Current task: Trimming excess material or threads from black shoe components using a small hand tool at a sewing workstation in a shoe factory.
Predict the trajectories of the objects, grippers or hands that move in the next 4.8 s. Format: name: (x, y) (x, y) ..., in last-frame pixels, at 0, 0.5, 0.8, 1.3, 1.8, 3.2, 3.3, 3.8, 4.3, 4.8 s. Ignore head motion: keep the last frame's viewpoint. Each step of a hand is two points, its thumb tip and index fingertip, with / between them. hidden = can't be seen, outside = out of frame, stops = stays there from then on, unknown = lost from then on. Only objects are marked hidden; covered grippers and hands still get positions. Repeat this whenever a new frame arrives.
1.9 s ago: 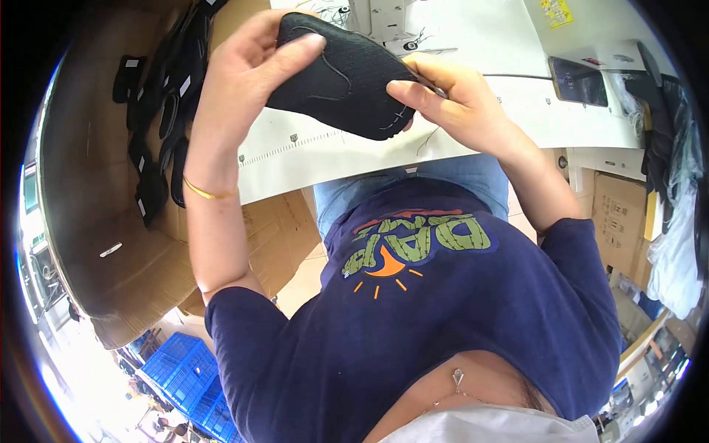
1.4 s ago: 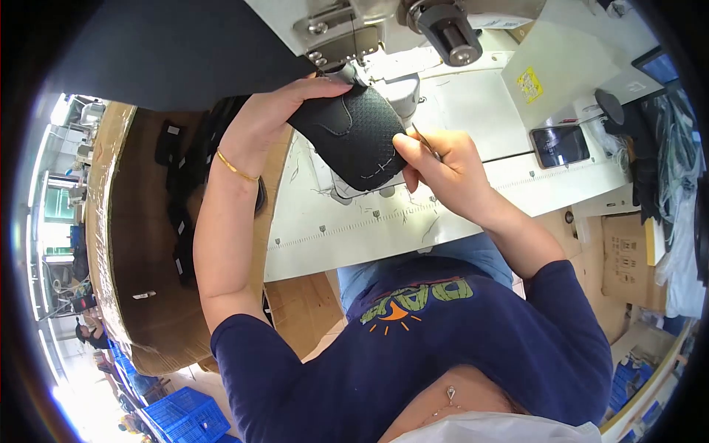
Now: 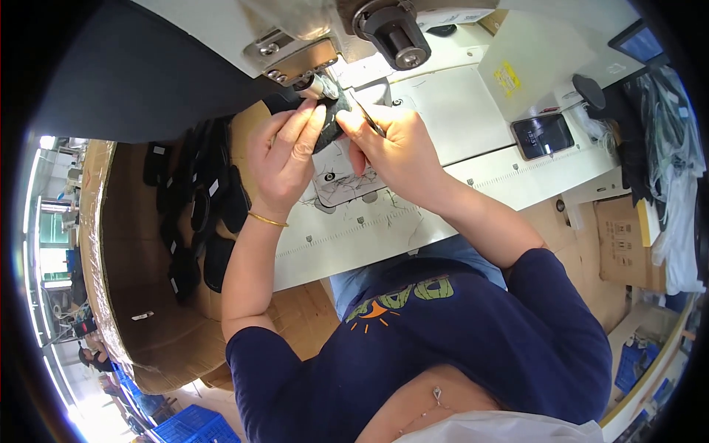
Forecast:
metal thread snips: (370, 120) (377, 109) (378, 108) (389, 102) (385, 103) (391, 213) (410, 179) (435, 113) (453, 63) (378, 180)
black shoe tongue: (318, 120) (291, 120) (315, 115) (321, 131) (315, 112) (343, 183) (347, 174) (356, 195) hidden hidden
black shoe tongue: hidden hidden hidden hidden hidden hidden hidden hidden (213, 200) (316, 167)
left hand: (311, 131)/(320, 107) (325, 135)/(325, 111) (333, 135)/(320, 108) (332, 166)/(335, 145) (334, 138)/(330, 112) (309, 158)/(332, 148) (318, 166)/(333, 151) (335, 184)/(347, 168) (229, 192)/(217, 179) (311, 183)/(293, 161)
right hand: (344, 122)/(353, 148) (345, 114)/(350, 147) (346, 112)/(343, 139) (354, 115)/(362, 152) (354, 112)/(359, 150) (377, 213)/(382, 194) (381, 186)/(387, 178) (371, 176)/(372, 178) (431, 73)/(448, 80) (358, 184)/(366, 185)

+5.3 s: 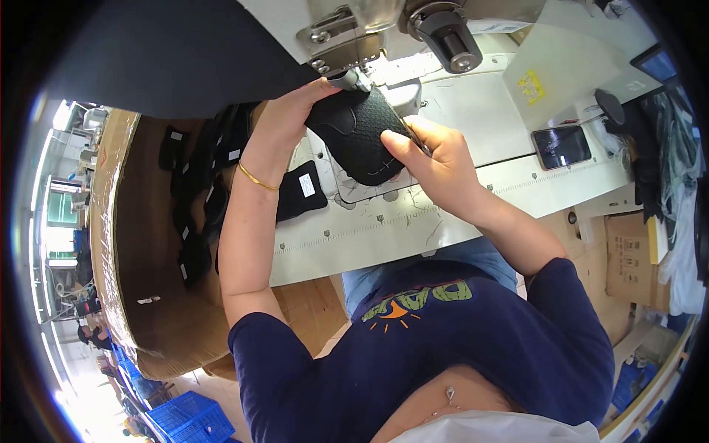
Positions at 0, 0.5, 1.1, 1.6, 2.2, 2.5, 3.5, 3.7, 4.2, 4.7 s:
metal thread snips: (417, 138) (415, 159) (406, 125) (412, 112) (409, 112) (410, 110) (426, 112) (433, 120) (394, 177) (426, 184)
black shoe tongue: (358, 133) (357, 128) (345, 112) (321, 112) (341, 107) (340, 125) (346, 114) (354, 109) (365, 211) (372, 175)
left hand: (334, 85)/(344, 75) (346, 151)/(326, 110) (334, 129)/(352, 109) (343, 134)/(357, 107) (373, 126)/(357, 106) (359, 149)/(358, 135) (375, 153)/(389, 137) (355, 120)/(362, 100) (350, 180)/(359, 164) (346, 168)/(357, 155)
right hand: (385, 140)/(388, 146) (384, 152)/(400, 172) (379, 123)/(381, 148) (383, 111)/(381, 143) (383, 114)/(383, 148) (379, 116)/(383, 150) (397, 112)/(387, 137) (410, 117)/(385, 129) (386, 182)/(400, 167) (396, 191)/(403, 186)

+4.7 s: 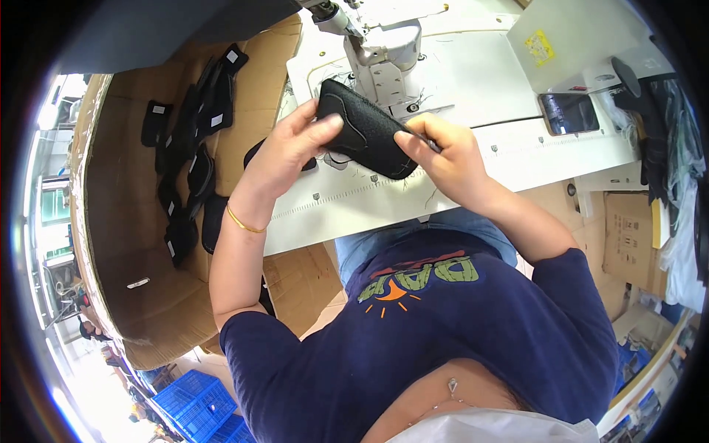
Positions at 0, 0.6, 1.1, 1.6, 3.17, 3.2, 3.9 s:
metal thread snips: (428, 141) (396, 121) (395, 125) (394, 130) (421, 86) (416, 82) (408, 95)
black shoe tongue: (366, 131) (360, 147) (371, 147) (376, 162) hidden hidden hidden
black shoe tongue: (257, 154) (257, 154) (257, 154) (257, 154) (341, 86) (338, 85) (338, 73)
left hand: (336, 123)/(349, 110) (328, 136)/(347, 114) (346, 138)/(362, 119) (347, 145)/(365, 127) (319, 35)/(334, 33) (312, 35)/(328, 30) (342, 104)/(342, 76)
right hand: (393, 148)/(401, 143) (398, 117)/(389, 137) (396, 107)/(388, 131) (396, 122)/(392, 145) (386, 94)/(382, 117) (382, 89)/(378, 112) (376, 87)/(392, 119)

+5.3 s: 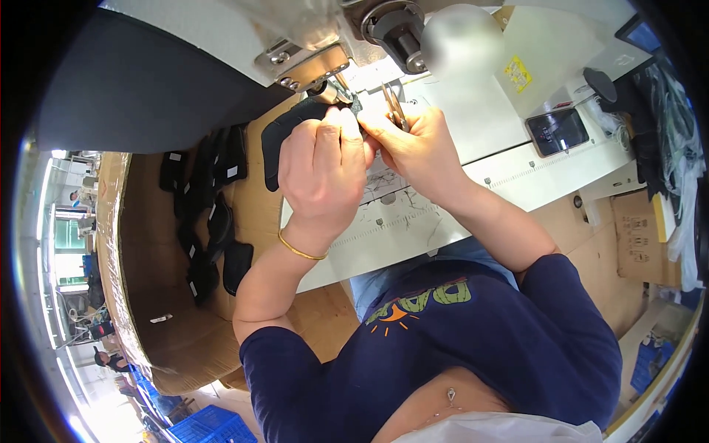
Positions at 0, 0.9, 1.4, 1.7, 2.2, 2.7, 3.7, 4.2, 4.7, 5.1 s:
metal thread snips: (395, 110) (403, 103) (400, 107) (417, 111) (406, 161) (400, 204) (425, 172) (469, 106) (428, 164) (424, 170)
black shoe tongue: (297, 128) (329, 132) (316, 113) (330, 123) (337, 183) (349, 195) (402, 212) hidden hidden hidden
bunch of black labeled shoe tongues: (223, 161) (223, 161) (223, 161) (223, 161) (223, 161) (223, 161) (223, 161) (234, 152) (267, 149) (256, 164)
left hand: (365, 132)/(349, 115) (363, 157)/(362, 145) (357, 133)/(359, 122) (375, 160)/(385, 151) (322, 165)/(318, 152) (339, 174)/(347, 156) (340, 164)/(334, 153) (222, 160)/(204, 160) (244, 152)/(230, 159) (258, 253)/(226, 264)
right hand: (366, 117)/(370, 150) (369, 115)/(378, 148) (369, 114)/(380, 145) (388, 114)/(377, 136) (394, 163)/(399, 161) (385, 215)/(393, 187) (411, 200)/(405, 193) (454, 108)/(452, 118) (420, 173)/(424, 183) (418, 179)/(417, 185)

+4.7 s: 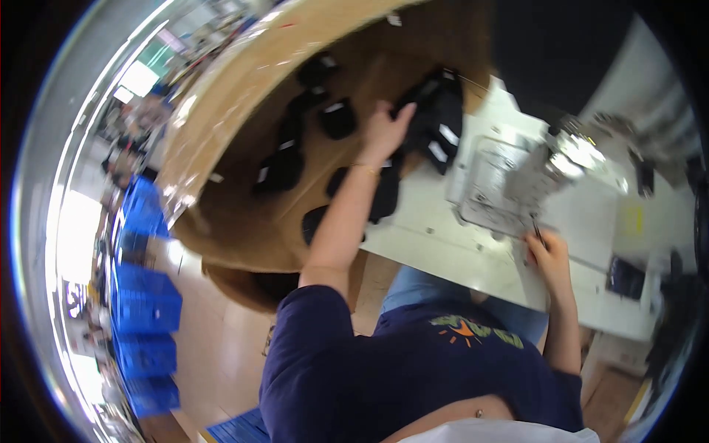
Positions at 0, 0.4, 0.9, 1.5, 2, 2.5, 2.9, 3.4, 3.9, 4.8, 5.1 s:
metal thread snips: (538, 234) (531, 235) (532, 243) (545, 240) (539, 245) (545, 246) (548, 235) (556, 232) (552, 223) (559, 203) (561, 192)
black shoe tongue: (321, 225) (321, 225) (376, 202) (322, 218) (342, 209) (338, 193) (500, 245) (523, 180) (516, 170) (530, 162) (529, 156)
left hand: (411, 108)/(391, 103) (368, 193)/(331, 177) (413, 222)/(385, 193) (371, 199)/(374, 194) (363, 224)/(336, 197) (332, 211)/(324, 178) (484, 235)/(507, 207) (516, 145)/(525, 135) (508, 120)/(515, 122) (510, 168)/(534, 165) (510, 160)/(537, 153)
right hand: (529, 236)/(525, 245) (523, 239)/(518, 242) (519, 242)/(514, 245) (529, 233)/(525, 252) (525, 237)/(521, 254) (530, 234)/(521, 250) (524, 232)/(516, 233) (540, 217)/(529, 226) (538, 206)/(531, 229) (544, 186)/(536, 212) (546, 176)/(536, 197)

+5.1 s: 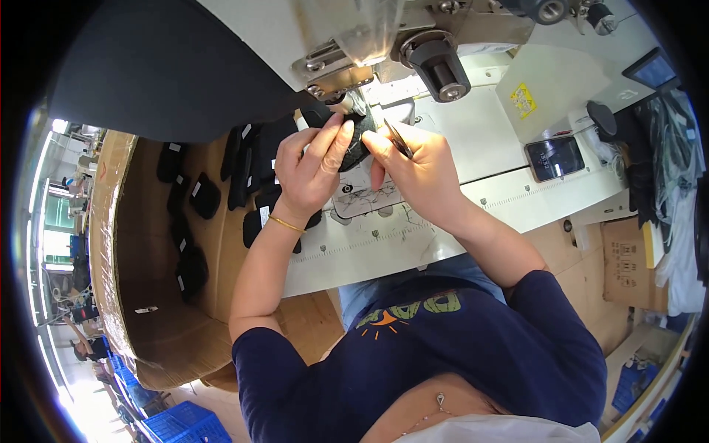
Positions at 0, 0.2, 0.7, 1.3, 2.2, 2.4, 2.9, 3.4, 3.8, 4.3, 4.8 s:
metal thread snips: (399, 141) (392, 139) (408, 124) (405, 127) (413, 123) (413, 123) (413, 159) (383, 182) (430, 190) (411, 189) (410, 192)
black shoe tongue: (338, 135) (334, 130) (311, 132) (331, 122) (346, 125) (347, 126) (342, 129) (354, 217) (353, 204) (370, 202) (382, 218)
left hand: (336, 144)/(350, 122) (329, 140)/(344, 113) (355, 150)/(352, 126) (358, 149)/(348, 123) (367, 145)/(359, 127) (364, 147)/(358, 127) (342, 141)/(340, 120) (338, 190)/(347, 171) (340, 179)/(349, 160) (340, 192)/(350, 181) (358, 195)/(361, 198)
right hand: (369, 140)/(376, 166) (365, 141)/(368, 161) (374, 130)/(377, 159) (374, 134)/(381, 158) (382, 128)/(383, 159) (383, 128)/(382, 156) (394, 158)/(376, 172) (379, 192)/(386, 175) (406, 209)/(403, 184) (408, 177)/(397, 196) (394, 201)/(390, 205)

